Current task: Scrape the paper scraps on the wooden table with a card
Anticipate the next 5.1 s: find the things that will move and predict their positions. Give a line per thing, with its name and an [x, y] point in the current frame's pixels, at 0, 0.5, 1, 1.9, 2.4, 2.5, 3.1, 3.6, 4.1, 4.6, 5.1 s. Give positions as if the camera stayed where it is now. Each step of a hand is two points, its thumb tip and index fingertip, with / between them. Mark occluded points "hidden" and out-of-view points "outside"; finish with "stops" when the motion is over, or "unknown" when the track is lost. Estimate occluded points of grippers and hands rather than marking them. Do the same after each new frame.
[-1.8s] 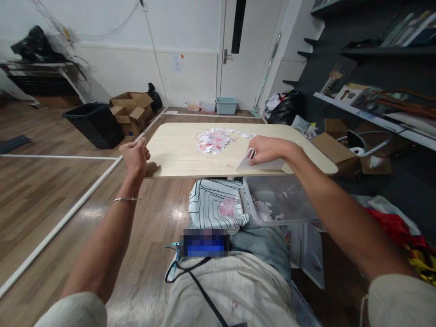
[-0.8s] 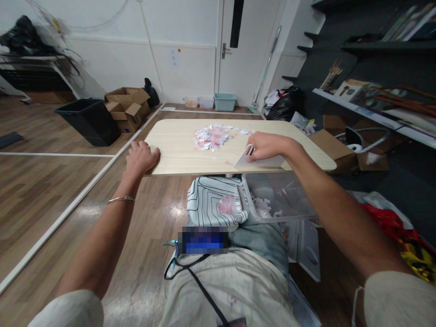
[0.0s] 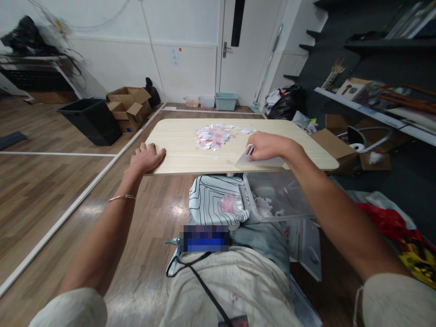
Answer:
white card: [250, 159] [233, 154] [232, 153] [237, 154] [240, 153] [243, 150] [223, 153] [244, 160] [284, 156] [271, 162] [266, 159]
right hand: [252, 159]/[251, 160] [242, 154]/[238, 154] [240, 154]/[237, 154] [244, 155]/[244, 156] [249, 154]/[250, 158] [252, 151]/[251, 154] [233, 150]/[229, 151] [257, 158]/[252, 161] [293, 156]/[294, 164] [281, 161]/[278, 167] unknown

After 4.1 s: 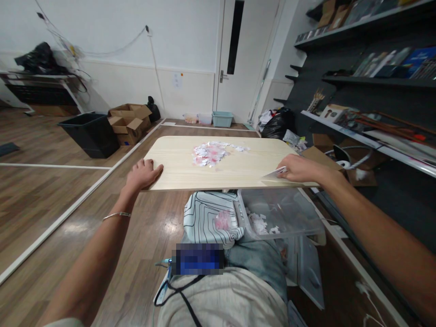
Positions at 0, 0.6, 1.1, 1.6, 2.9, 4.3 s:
white card: [274, 174] [263, 179] [258, 176] [253, 173] [233, 166] [231, 172]
right hand: [283, 174]/[283, 182] [272, 178]/[269, 184] unknown

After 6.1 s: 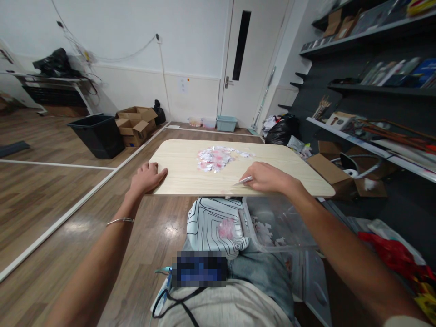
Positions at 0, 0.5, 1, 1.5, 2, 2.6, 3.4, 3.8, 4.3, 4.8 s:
white card: [243, 182] [241, 190] [241, 184] [238, 186] [234, 172] [235, 181] stops
white cushion with black stripes: [217, 224] [217, 224] [217, 224] [217, 224] [217, 224] [217, 224] [217, 224] [217, 224] [218, 218] [218, 215]
left hand: [165, 168]/[156, 166] [165, 168]/[157, 166] [165, 168]/[156, 166] [165, 168]/[156, 166] [165, 168]/[157, 166] [164, 168]/[159, 167] [186, 209]/[180, 217] [195, 206]/[191, 205] [192, 201]/[191, 198] [194, 193]/[188, 193]
right hand: [252, 184]/[251, 192] [253, 190]/[240, 193] [249, 189]/[245, 193] [247, 186]/[248, 191] [243, 173]/[244, 177] [246, 184]/[246, 189] [243, 183]/[244, 187] stops

